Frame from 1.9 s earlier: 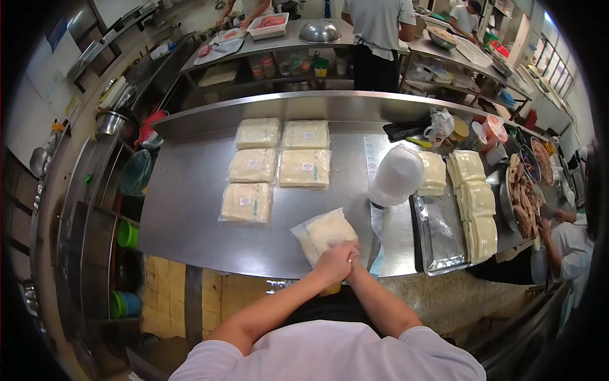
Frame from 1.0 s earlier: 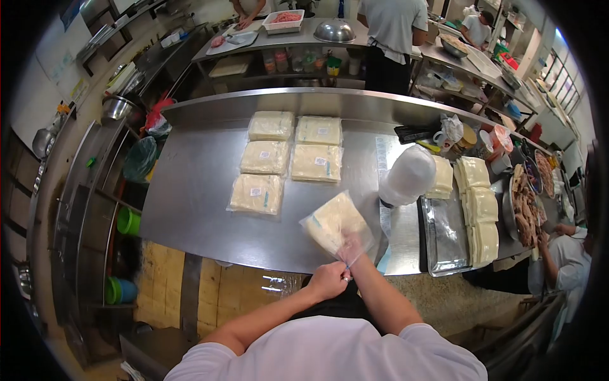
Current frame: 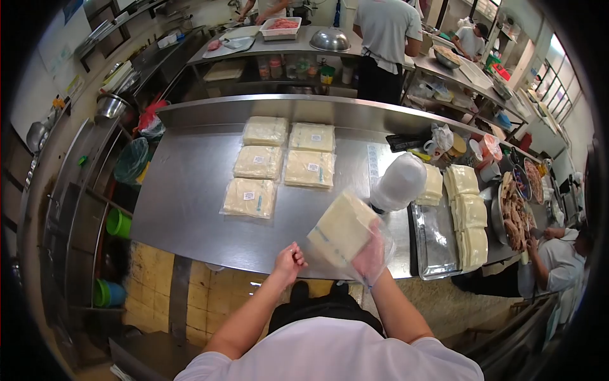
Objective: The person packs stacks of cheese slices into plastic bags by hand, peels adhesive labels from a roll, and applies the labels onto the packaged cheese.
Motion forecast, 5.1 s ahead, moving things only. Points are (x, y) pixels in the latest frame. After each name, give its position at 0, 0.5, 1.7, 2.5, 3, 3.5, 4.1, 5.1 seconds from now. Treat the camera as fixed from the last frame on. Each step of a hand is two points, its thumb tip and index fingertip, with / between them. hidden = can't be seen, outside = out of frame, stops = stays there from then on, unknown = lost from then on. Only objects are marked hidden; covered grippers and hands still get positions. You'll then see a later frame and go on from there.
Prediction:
clear plastic bag of cheese slices: (348, 235) (320, 230) (326, 240) (328, 236) (323, 226) (303, 202) (257, 154) (259, 161)
left hand: (294, 242)/(300, 250) (318, 255)/(316, 249) (350, 230)/(346, 209) (314, 258)/(320, 265) (344, 257)/(339, 232) (301, 220)/(299, 216) (237, 154)/(242, 154) (282, 193)/(281, 183)
right hand: (376, 220)/(353, 213) (317, 258)/(321, 233) (333, 282)/(333, 270) (355, 248)/(352, 254) (347, 229)/(355, 217) (311, 194)/(309, 191) (264, 153)/(266, 150) (390, 134)/(402, 120)

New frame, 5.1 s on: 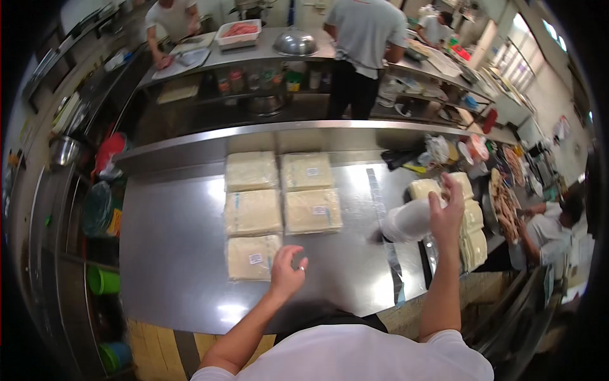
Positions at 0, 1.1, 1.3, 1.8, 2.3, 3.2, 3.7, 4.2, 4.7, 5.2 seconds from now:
clear plastic bag: (413, 219) (414, 271) (418, 278) (416, 284) (409, 287) (363, 270) (354, 276) (356, 274) (344, 285) (349, 284)
stack of cheese slices: (424, 190) (424, 190) (424, 190) (422, 195) (427, 174) (372, 308) (360, 290) (363, 284) (363, 283) (353, 273)
left hand: (305, 261)/(300, 249) (426, 273)/(423, 272) (438, 270)/(435, 258) (427, 282)/(427, 269) (416, 280)/(414, 274) (377, 295)/(379, 288) (342, 319)/(338, 316) (364, 312)/(361, 307) (393, 301)/(389, 294) (370, 311)/(364, 311)
right hand: (430, 191)/(442, 175) (445, 262)/(445, 262) (448, 234)/(453, 225) (431, 209)/(427, 196) (444, 183)/(439, 176) (396, 317)/(380, 301) (375, 302)/(367, 286) (373, 299)/(369, 283) (367, 292)/(359, 286) (360, 272)/(352, 264)

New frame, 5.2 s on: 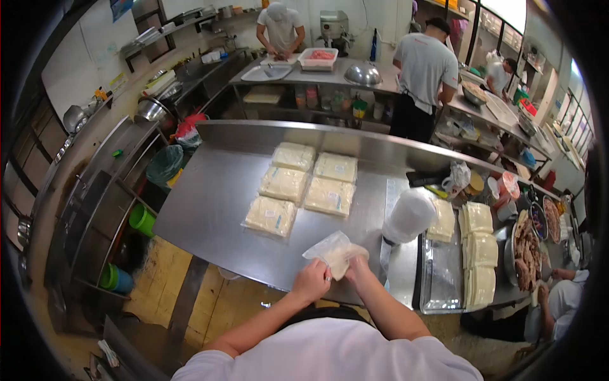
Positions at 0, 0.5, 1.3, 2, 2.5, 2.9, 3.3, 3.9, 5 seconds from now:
clear plastic bag: (328, 251) (334, 249) (317, 258) (310, 256) (329, 259) (339, 260) (344, 270) (354, 279) (330, 254)
stack of cheese slices: (344, 258) (342, 254) (320, 258) (311, 255) (329, 257) (336, 258) (336, 267) (347, 275) (332, 249)
left hand: (330, 271)/(326, 270) (334, 273)/(330, 273) (331, 291)/(327, 291) (351, 266)/(347, 266) (353, 285)/(347, 276) (349, 294)/(344, 294) (324, 251)/(318, 246) (338, 256)/(332, 264) (312, 278)/(307, 267)
right hand: (344, 248)/(340, 241) (347, 250)/(345, 241) (328, 255)/(320, 249) (324, 259)/(318, 254) (338, 261)/(331, 258) (340, 258)/(335, 255) (351, 259)/(338, 257) (372, 269)/(352, 262) (315, 299)/(320, 280)

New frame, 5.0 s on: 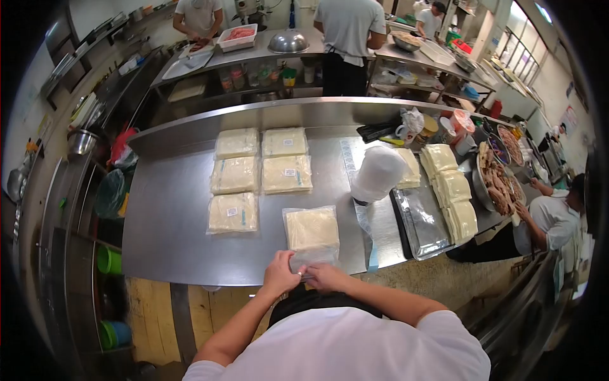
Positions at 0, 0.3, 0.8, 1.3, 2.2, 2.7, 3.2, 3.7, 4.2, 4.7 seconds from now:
clear plastic bag: (311, 235) (311, 227) (317, 243) (312, 233) (263, 229) (227, 206) (233, 212) stops
stack of cheese slices: (311, 230) (311, 227) (315, 236) (312, 232) (266, 233) (226, 206) (233, 212) stops
clear plastic bag: (379, 171) (379, 171) (379, 171) (379, 171) (379, 171) (379, 171) (379, 171) (379, 171) (387, 163) (391, 229)
left hand: (302, 266)/(293, 256) (288, 237)/(287, 227) (303, 279)/(305, 271) (333, 260)/(323, 235) (240, 220)/(260, 219) (206, 210)/(210, 209) (213, 222)/(210, 223) (263, 220)/(261, 211) (352, 222)/(352, 214) (400, 218)/(397, 217)
right hand: (312, 285)/(309, 263) (339, 231)/(336, 228) (352, 259)/(345, 255) (333, 233)/(338, 221) (268, 208)/(270, 207) (237, 201)/(240, 200) (246, 209)/(255, 202) (332, 170)/(340, 156) (416, 138)/(412, 140) (428, 211)/(426, 212)

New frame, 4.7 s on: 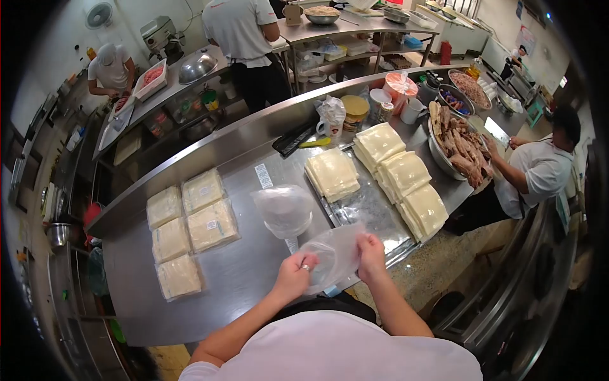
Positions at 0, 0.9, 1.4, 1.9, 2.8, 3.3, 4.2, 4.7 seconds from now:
clear plastic bag: (328, 257) (289, 274) (288, 272) (284, 275) (261, 259) (222, 262) (227, 267) (238, 263)
stack of cheese slices: (331, 171) (331, 171) (331, 171) (332, 172) (355, 214) (254, 301) (259, 276) (257, 274)
left hand: (315, 262)/(315, 258) (291, 274)/(288, 265) (296, 275)/(295, 267) (290, 276)/(289, 268) (243, 250)/(243, 250) (223, 284)/(225, 276) (226, 301)/(223, 301) (235, 295)/(229, 291)
right hand: (360, 234)/(358, 235) (316, 172)/(320, 159) (316, 172)/(316, 157) (316, 166)/(323, 156) (385, 224)/(365, 199) (257, 311)/(240, 292) (256, 287)/(253, 271) (253, 292)/(249, 273)

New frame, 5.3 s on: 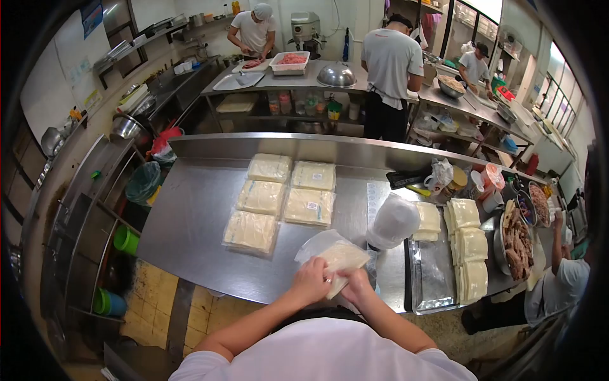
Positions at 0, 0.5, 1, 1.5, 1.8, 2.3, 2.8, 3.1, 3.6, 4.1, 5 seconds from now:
clear plastic bag: (326, 251) (332, 256) (325, 254) (327, 260) (330, 262) (326, 264) (320, 264) (321, 264) (329, 267) (334, 273) (330, 280)
stack of cheese slices: (342, 262) (332, 256) (329, 252) (326, 259) (328, 260) (327, 263) (317, 261) (319, 262) (320, 260) (328, 271) (321, 277)
left hand: (331, 271)/(325, 267) (332, 290)/(328, 292) (334, 260)/(334, 254) (345, 274)/(344, 265) (335, 293)/(328, 289) (335, 296)/(333, 297) (333, 302)/(332, 302) (337, 288)/(333, 286) (331, 266)/(322, 250) (299, 274)/(302, 279) (310, 240)/(313, 248)
right hand: (339, 272)/(337, 256) (335, 258)/(334, 250) (326, 256)/(321, 254) (329, 262)/(324, 264) (332, 266)/(326, 270) (330, 267)/(329, 266) (320, 267)/(320, 266) (320, 274)/(319, 270) (329, 267)/(324, 259) (340, 268)/(333, 259) (331, 279)/(324, 271)

